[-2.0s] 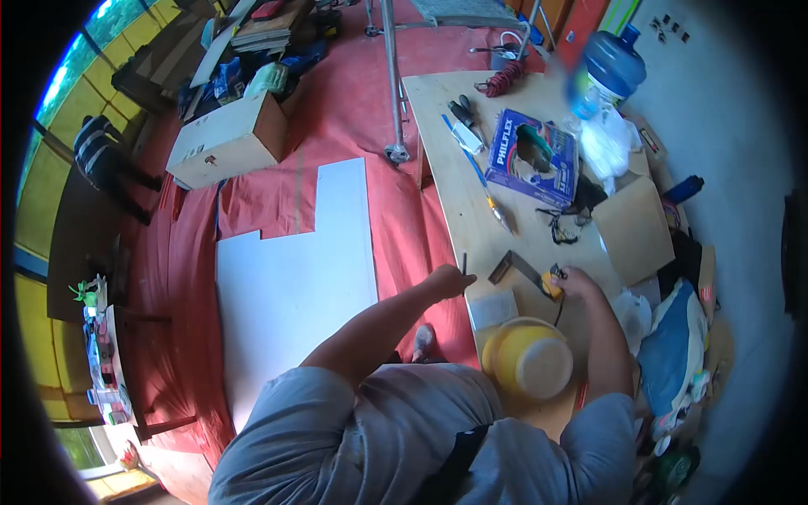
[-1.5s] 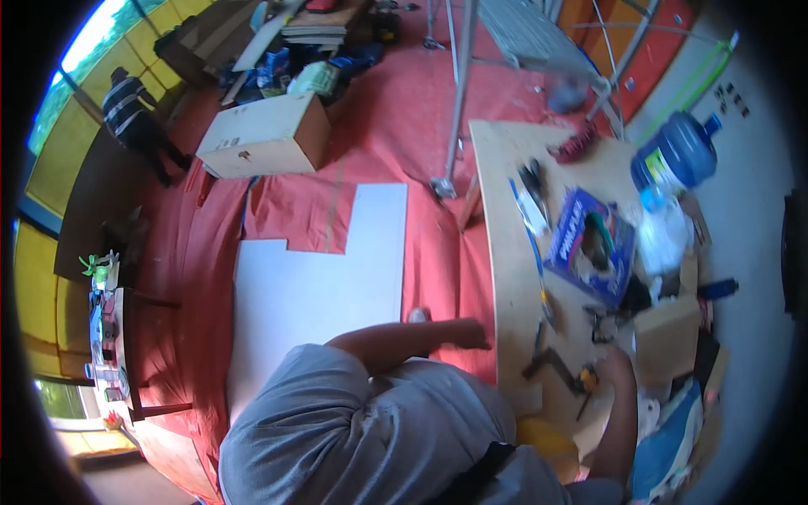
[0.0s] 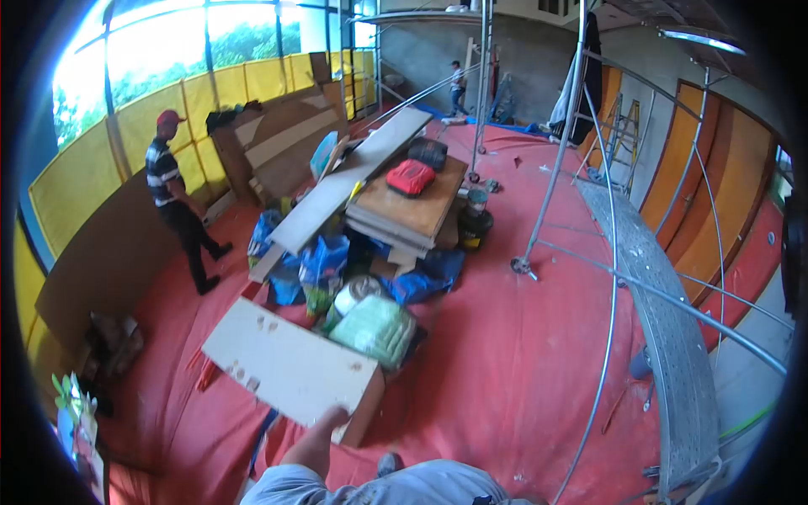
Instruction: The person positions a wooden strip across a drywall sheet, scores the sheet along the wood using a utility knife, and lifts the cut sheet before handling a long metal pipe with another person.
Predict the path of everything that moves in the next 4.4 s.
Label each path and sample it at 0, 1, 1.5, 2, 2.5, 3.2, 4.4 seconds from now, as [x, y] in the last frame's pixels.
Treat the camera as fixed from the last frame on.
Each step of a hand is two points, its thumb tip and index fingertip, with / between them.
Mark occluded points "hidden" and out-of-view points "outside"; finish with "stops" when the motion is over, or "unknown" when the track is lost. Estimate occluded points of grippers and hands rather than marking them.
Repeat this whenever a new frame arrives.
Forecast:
left hand: [357, 415]/[349, 416] [479, 125]/[479, 124] [507, 160]/[505, 164] [513, 145]/[513, 148] [497, 104]/[495, 105] [492, 68]/[485, 68] [477, 56]/[469, 56]
right hand: [508, 473]/[510, 478] [534, 293]/[536, 299] [530, 244]/[533, 251] [534, 170]/[537, 175] [538, 166]/[539, 169] [527, 143]/[528, 144] [491, 73]/[485, 75]

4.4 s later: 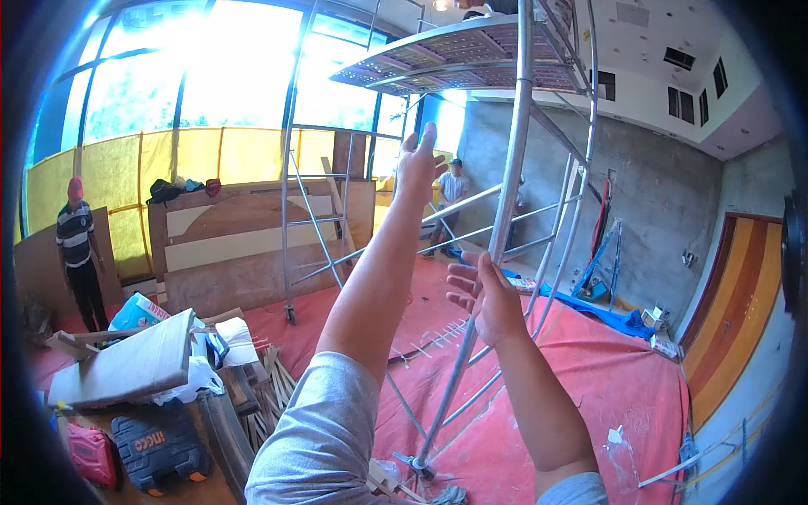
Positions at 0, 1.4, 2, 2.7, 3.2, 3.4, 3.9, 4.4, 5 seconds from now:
yellow utility knife: hidden outside [339, 499] [368, 493] outside outside outside outside [376, 501]
short brown wooden strip: hidden [342, 452] [342, 452] [340, 449] [331, 456] [346, 458] outside [339, 481] hidden
left hand: [430, 126]/[416, 136] outside [341, 500]/[337, 501] [376, 490]/[372, 493] outside outside outside outside outside
right hand: [489, 252]/[464, 256] outside outside/[450, 504] outside/[445, 498] outside/[422, 504] [392, 484]/[400, 490] outside outside outside

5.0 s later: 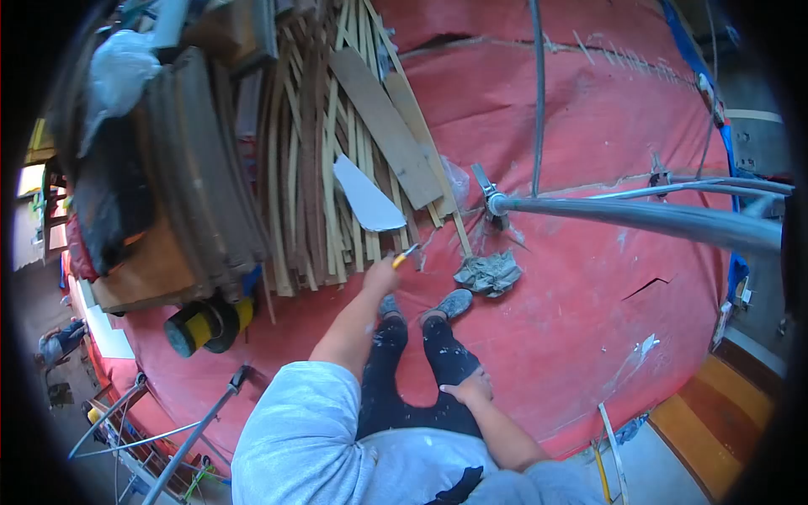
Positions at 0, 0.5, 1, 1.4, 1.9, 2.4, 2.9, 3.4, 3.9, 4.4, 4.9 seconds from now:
yellow utility knife: [400, 259] [459, 230] [379, 244] [382, 254] [355, 274] [326, 417] outside outside [294, 500] [258, 482] [203, 457]
long pale wooden strip: hidden hidden [367, 160] [373, 169] [354, 187] [311, 292] outside [283, 501] [163, 393] [82, 354] [72, 355]
left hand: [396, 272]/[393, 265] [465, 234]/[460, 234] [385, 246]/[375, 245] [388, 260]/[377, 260] [373, 279]/[370, 279] [348, 424]/[342, 423] outside outside [298, 499]/[296, 498] [262, 486]/[266, 484] [217, 456]/[221, 454]
right hand: [445, 387]/[486, 367] [474, 366]/[508, 350] [476, 358]/[508, 336] [469, 355]/[497, 330] [452, 367]/[478, 340] [459, 380]/[474, 354] [299, 398]/[326, 375] [283, 494]/[280, 487] [160, 473]/[153, 465] [84, 430]/[79, 423] [76, 405]/[72, 398]

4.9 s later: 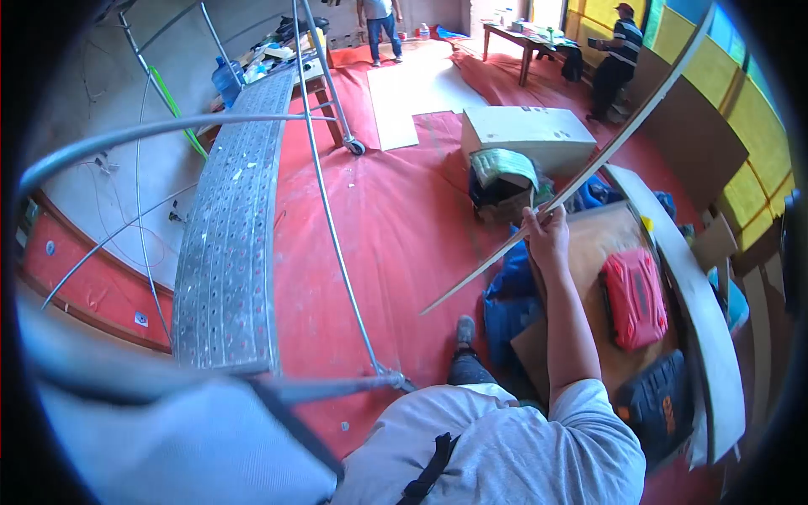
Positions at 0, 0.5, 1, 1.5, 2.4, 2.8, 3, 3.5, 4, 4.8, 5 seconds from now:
yellow utility knife: [343, 386] [349, 284] [358, 205] [363, 153] [390, 80] [432, 51] [437, 45] [426, 57] [419, 71] [431, 80] [438, 82]
long pale wooden strip: [553, 207] [505, 100] [506, 74] [465, 76] [466, 67] [458, 48] [448, 44] [428, 52] [415, 66] [406, 97] [406, 97]
left hand: [366, 431]/[364, 429] [379, 309]/[377, 312] [357, 209]/[355, 214] [364, 155]/[362, 160] [392, 80]/[388, 83] [435, 48]/[432, 52] [440, 43]/[439, 46] [430, 55]/[430, 57] [423, 69]/[419, 72] [433, 78]/[430, 82] [441, 80]/[437, 84]
right hand: [526, 210]/[539, 209] [483, 88]/[493, 90] [475, 56]/[481, 57] [450, 63]/[455, 63] [454, 52]/[458, 53] [448, 35]/[450, 36] [435, 29]/[436, 30] [419, 40]/[420, 41] [424, 63]/[428, 66] [492, 70]/[496, 73] [484, 64]/[486, 67]

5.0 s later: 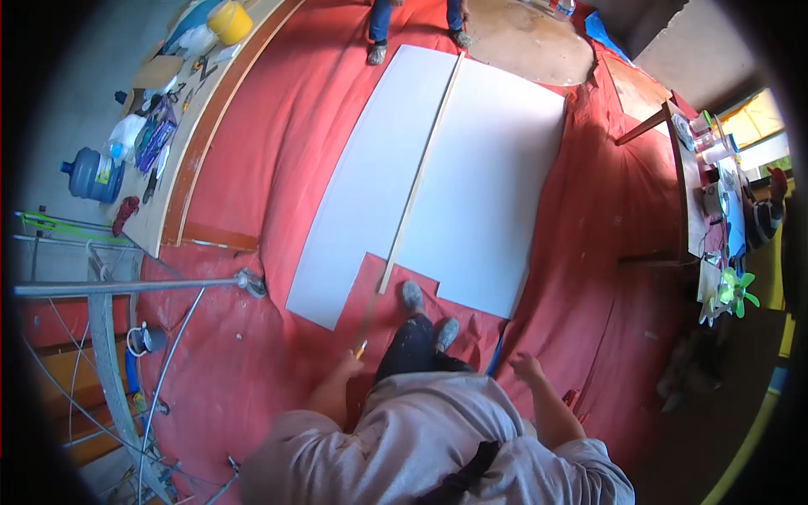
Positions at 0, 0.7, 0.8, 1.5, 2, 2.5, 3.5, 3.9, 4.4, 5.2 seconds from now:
yellow utility knife: [360, 350] [356, 293] [347, 295] [358, 255] [395, 254] [407, 218] [390, 201] [391, 204] [408, 208] [409, 213]
long pale wooden strip: [422, 167] [422, 167] [422, 167] [422, 167] [422, 167] [422, 167] [422, 167] [419, 151] [436, 154] [438, 157]
left hand: [358, 363]/[353, 353] [353, 306]/[348, 298] [348, 307]/[344, 298] [357, 266]/[350, 258] [406, 262]/[395, 263] [415, 231]/[406, 229] [394, 206]/[386, 204] [395, 207]/[388, 202] [410, 210]/[407, 208] [407, 215]/[404, 213]
right hand: [507, 361]/[517, 353] outside outside [345, 386]/[277, 360] [509, 187]/[512, 187] [505, 190]/[504, 194] [440, 162]/[440, 159] [416, 149]/[409, 146] [429, 156]/[426, 156] [430, 163]/[425, 161]

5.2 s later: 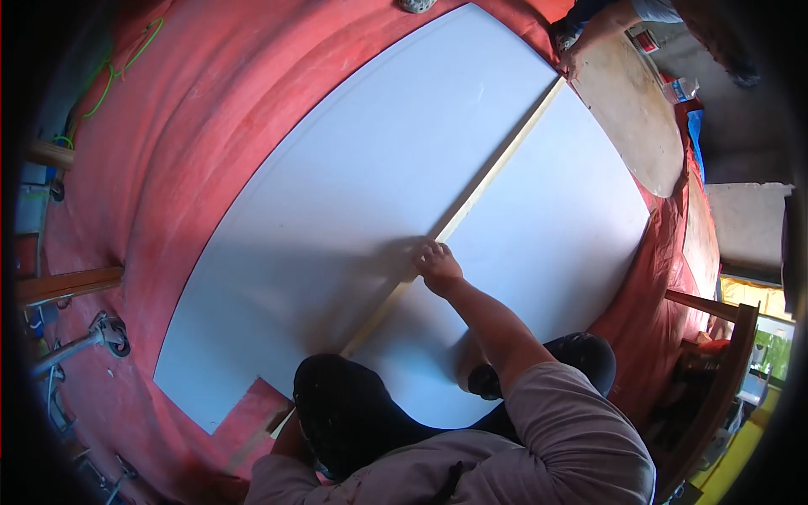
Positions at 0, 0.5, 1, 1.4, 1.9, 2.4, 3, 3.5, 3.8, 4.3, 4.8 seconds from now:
yellow utility knife: [346, 355] [346, 358] [340, 363] [332, 356] [330, 354] [329, 354] [324, 336] [407, 224] [432, 198] [432, 192] [430, 198]
long pale wooden strip: [442, 237] [428, 249] [394, 284] [382, 284] [381, 283] [382, 280] [393, 269] [445, 216] [461, 202] [482, 172] [489, 156]
left hand: [343, 359]/[339, 352] [342, 366]/[338, 359] [336, 370]/[332, 364] [328, 364]/[323, 353] [328, 362]/[322, 350] [328, 362]/[322, 348] [329, 340]/[318, 330] [406, 246]/[394, 223] [449, 220]/[422, 203] [452, 216]/[428, 198] [449, 214]/[421, 191]
right hand: [425, 267]/[417, 257] [419, 277]/[420, 248] [417, 274]/[426, 240] [410, 272]/[426, 237] [409, 272]/[425, 235] [409, 271]/[425, 235] [408, 265]/[421, 235] [435, 256]/[424, 236] [446, 243]/[440, 223] [487, 172]/[504, 149] [495, 154]/[512, 127]

